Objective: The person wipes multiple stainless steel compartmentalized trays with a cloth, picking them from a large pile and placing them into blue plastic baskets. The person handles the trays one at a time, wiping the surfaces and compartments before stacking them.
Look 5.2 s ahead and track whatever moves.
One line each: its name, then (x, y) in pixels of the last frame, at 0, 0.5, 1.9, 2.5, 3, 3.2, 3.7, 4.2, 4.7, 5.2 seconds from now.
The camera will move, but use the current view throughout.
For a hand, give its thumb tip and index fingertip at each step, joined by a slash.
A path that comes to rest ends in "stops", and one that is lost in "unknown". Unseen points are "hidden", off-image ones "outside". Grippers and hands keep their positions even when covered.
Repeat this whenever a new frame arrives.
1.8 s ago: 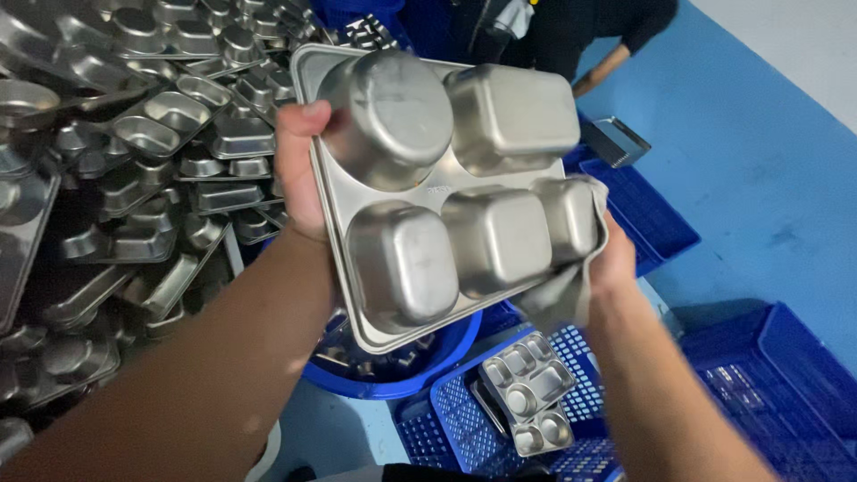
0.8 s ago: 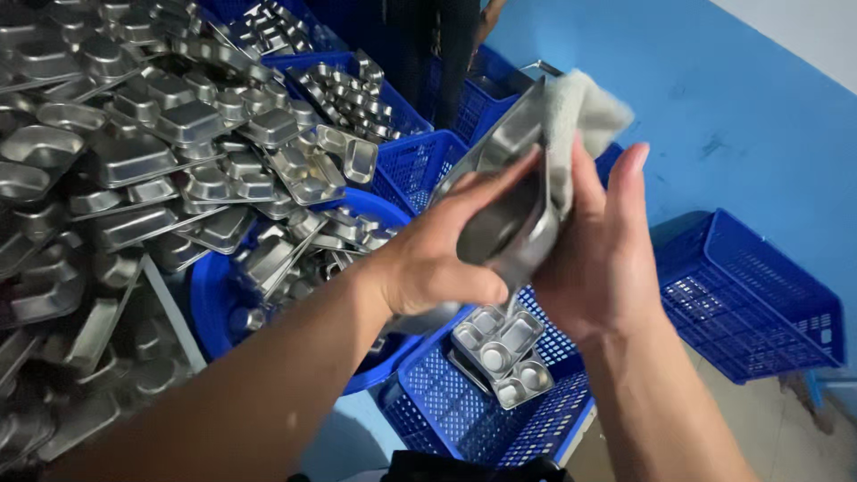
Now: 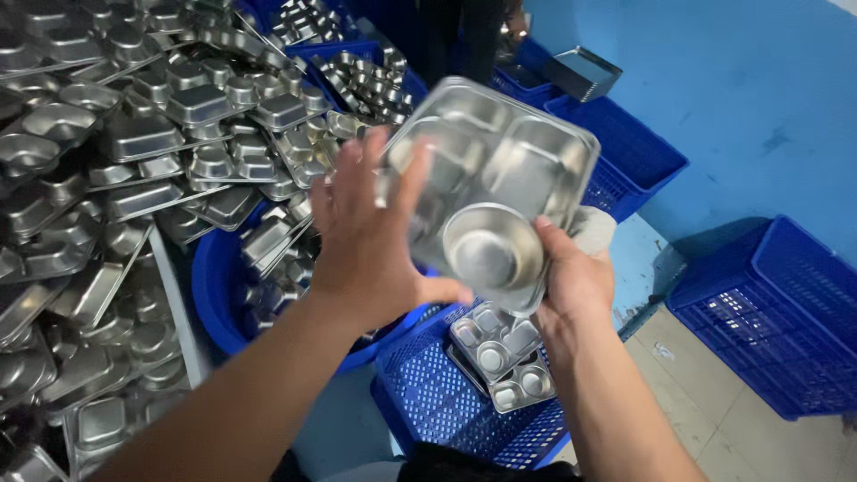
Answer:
gray wiping cloth: (592, 230) (569, 240) (450, 103) (369, 220) (415, 82) (445, 112) (489, 162) (419, 209) (385, 233) (318, 189)
steel compartment tray: (489, 194) (432, 203) (420, 245) (392, 241) (396, 193) (399, 204) (350, 178) (380, 181) (369, 142) (372, 92)
left hand: (455, 297)/(419, 153) (333, 137)/(396, 131) (243, 156)/(323, 164) (272, 187)/(312, 169) (206, 142)/(281, 123) (240, 162)/(298, 135) (151, 144)/(224, 117) (225, 152)/(278, 118) (214, 87)/(257, 72) (252, 50)/outside
right hand: (546, 216)/(548, 206) (572, 198)/(551, 204) (431, 157)/(444, 80) (356, 199)/(349, 176) (422, 130)/(444, 57) (401, 159)/(444, 108) (461, 147)/(487, 98) (379, 210)/(403, 185) (373, 214)/(393, 159) (267, 315)/(265, 192)

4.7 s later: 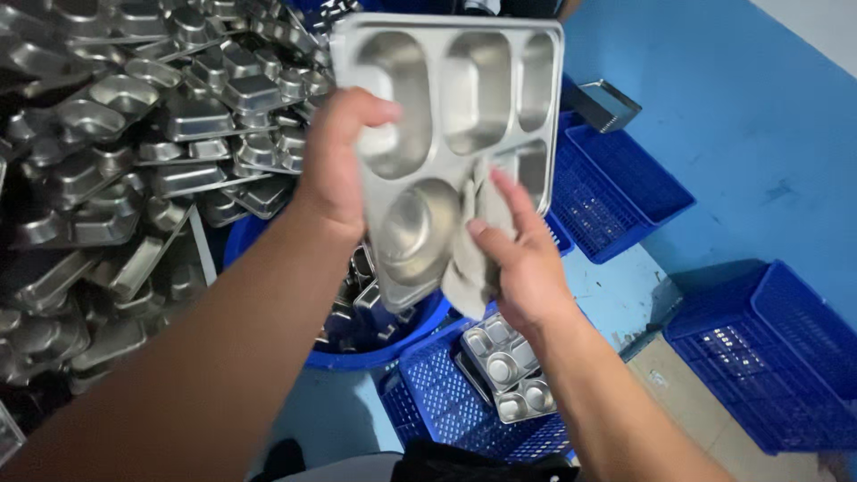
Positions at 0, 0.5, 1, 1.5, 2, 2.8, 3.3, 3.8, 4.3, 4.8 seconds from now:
gray wiping cloth: (475, 241) (438, 194) (451, 168) (540, 240) (497, 477) (527, 457) (482, 411) (390, 328) (358, 281) (372, 267)
steel compartment tray: (442, 154) (456, 109) (428, 71) (433, 84) (467, 407) (510, 345) stops
left hand: (383, 94)/(413, 84) (437, 67)/(429, 6) (322, 76)/(348, 7) (308, 80)/(346, 37) (440, 363)/(443, 374) (490, 399)/(471, 369) (474, 392)/(483, 390) (417, 335)/(424, 333) (360, 316)/(372, 281) (377, 302)/(376, 264)
right hand: (474, 222)/(487, 174) (374, 306)/(388, 191) (487, 138)/(460, 114) (577, 220)/(547, 186) (518, 445)/(502, 447) (538, 462)/(525, 454) (509, 409)/(501, 404) (418, 318)/(401, 344) (385, 286)/(369, 292) (373, 273)/(369, 277)

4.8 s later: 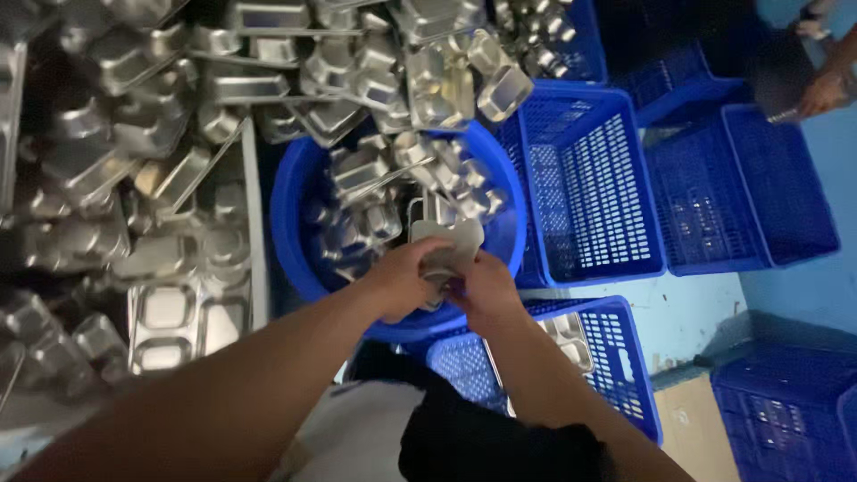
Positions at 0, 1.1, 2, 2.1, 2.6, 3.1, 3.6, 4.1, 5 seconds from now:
gray wiping cloth: (449, 248) (387, 217) (466, 352) (475, 358) (491, 355) (502, 271) (432, 192) (488, 156) (454, 216)
steel compartment tray: hidden hidden hidden hidden hidden (451, 210) (391, 134) (404, 166) (314, 258)
left hand: (443, 296)/(454, 244) (392, 228)/(389, 218) (462, 217)/(459, 222) (479, 222)/(475, 226) (474, 230)/(469, 232) (434, 281)/(438, 264) (376, 238)/(368, 236) (337, 271)/(360, 222) (228, 353)/(272, 249)
right hand: (448, 256)/(441, 254) (433, 233)/(453, 229) (492, 346)/(473, 345) (504, 356)/(492, 355) (523, 358)/(498, 353) (501, 257)/(491, 254) (438, 220)/(466, 184) (508, 151)/(529, 156) (459, 300)/(493, 243)

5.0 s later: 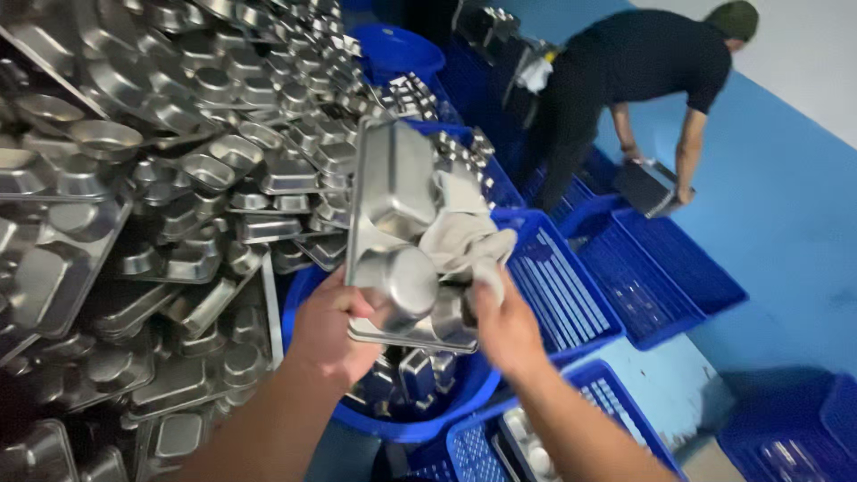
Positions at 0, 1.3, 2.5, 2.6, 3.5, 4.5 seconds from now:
gray wiping cloth: (465, 238) (603, 334) (589, 290) (588, 259) (603, 209) (543, 308)
steel compartment tray: (412, 238) (535, 241) (516, 288) (526, 276) (524, 284) (481, 275)
left hand: (368, 304)/(386, 245) (472, 251)/(380, 217) (472, 228)/(515, 236) (474, 222)/(524, 226) (480, 272)/(515, 247) (429, 259)/(463, 238)
right hand: (480, 283)/(489, 254) (594, 303)/(585, 283) (589, 261)/(567, 222) (619, 215)/(638, 186) (578, 239)/(616, 207) (543, 315)/(533, 292)

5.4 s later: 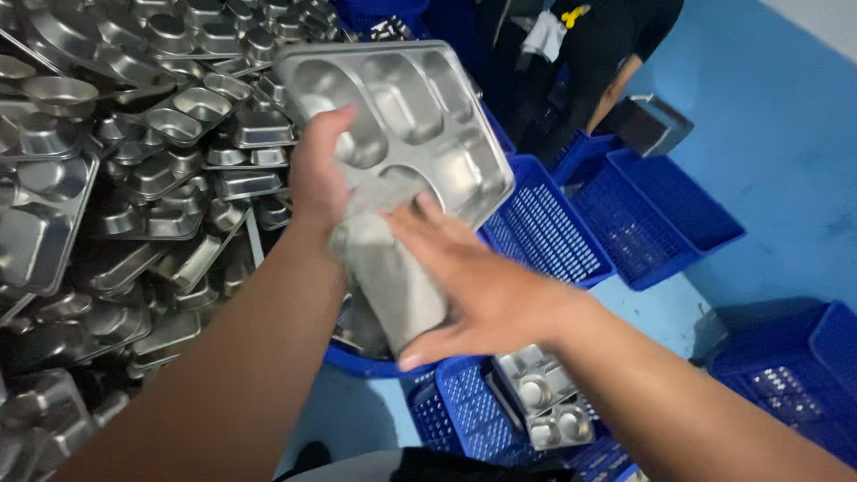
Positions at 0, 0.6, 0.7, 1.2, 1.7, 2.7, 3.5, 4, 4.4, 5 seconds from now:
gray wiping cloth: (388, 268) (563, 167) (568, 156) (523, 299) (497, 431) outside (453, 277) (382, 250) (400, 227) (394, 283)
steel compartment tray: (399, 147) (422, 157) (426, 159) (434, 174) (506, 333) (544, 387) stops
left hand: (347, 110)/(377, 103) (334, 142)/(373, 116) (334, 145)/(377, 119) (343, 167)/(381, 133) (474, 284)/(482, 289) (534, 388)/(511, 390) (448, 264)/(439, 240) (383, 225)/(380, 200) (343, 254)/(341, 244) (375, 266)/(380, 282)
right hand: (413, 348)/(407, 212) (531, 160)/(511, 154) (532, 162)/(539, 164) (535, 231)/(506, 242) (519, 381)/(500, 387) (588, 462)/(582, 460) (475, 266)/(483, 255) (393, 244)/(385, 215) (450, 174)/(442, 169) (428, 301)/(406, 278)

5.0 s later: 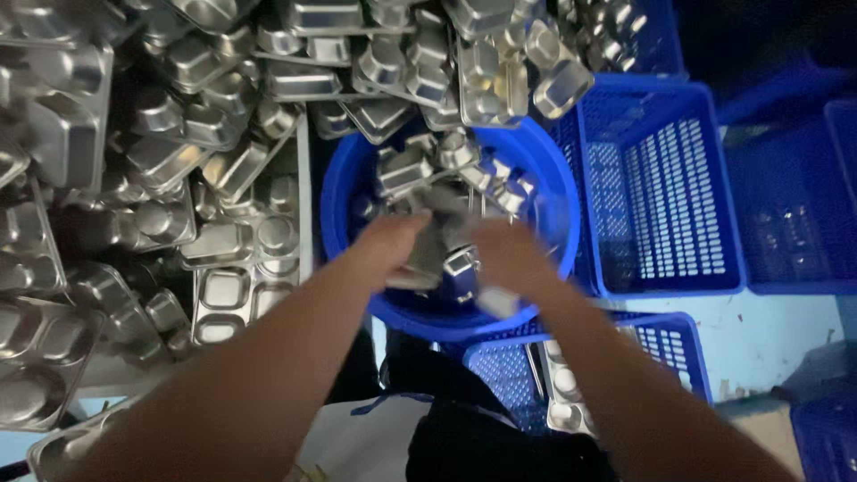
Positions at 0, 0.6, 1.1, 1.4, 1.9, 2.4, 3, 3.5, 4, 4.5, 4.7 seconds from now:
gray wiping cloth: (442, 241) (496, 306) (492, 342) (484, 335) (479, 240) (481, 299) (398, 352) (418, 290) (451, 244) (469, 230) (546, 189)
steel compartment tray: hidden hidden hidden (436, 214) (441, 220) (363, 223) (353, 252) (372, 210) (413, 187) (433, 156) (456, 172)
left hand: (424, 214)/(427, 231) (493, 326)/(485, 322) (456, 221)/(424, 208) (453, 244)/(439, 236) (405, 213)/(421, 222) (277, 136)/(298, 118) (398, 222)/(408, 219) (344, 211)/(348, 221) (337, 222)/(356, 203) (332, 194)/(338, 185) (346, 210)/(374, 179)
right hand: (476, 277)/(460, 237) (526, 299)/(508, 299) (534, 337)/(501, 330) (514, 328)/(492, 327) (477, 222)/(478, 212) (505, 287)/(481, 254) (334, 301)/(340, 269) (470, 205)/(442, 226) (461, 174)/(432, 167) (501, 153)/(476, 144) (587, 84)/(596, 91)

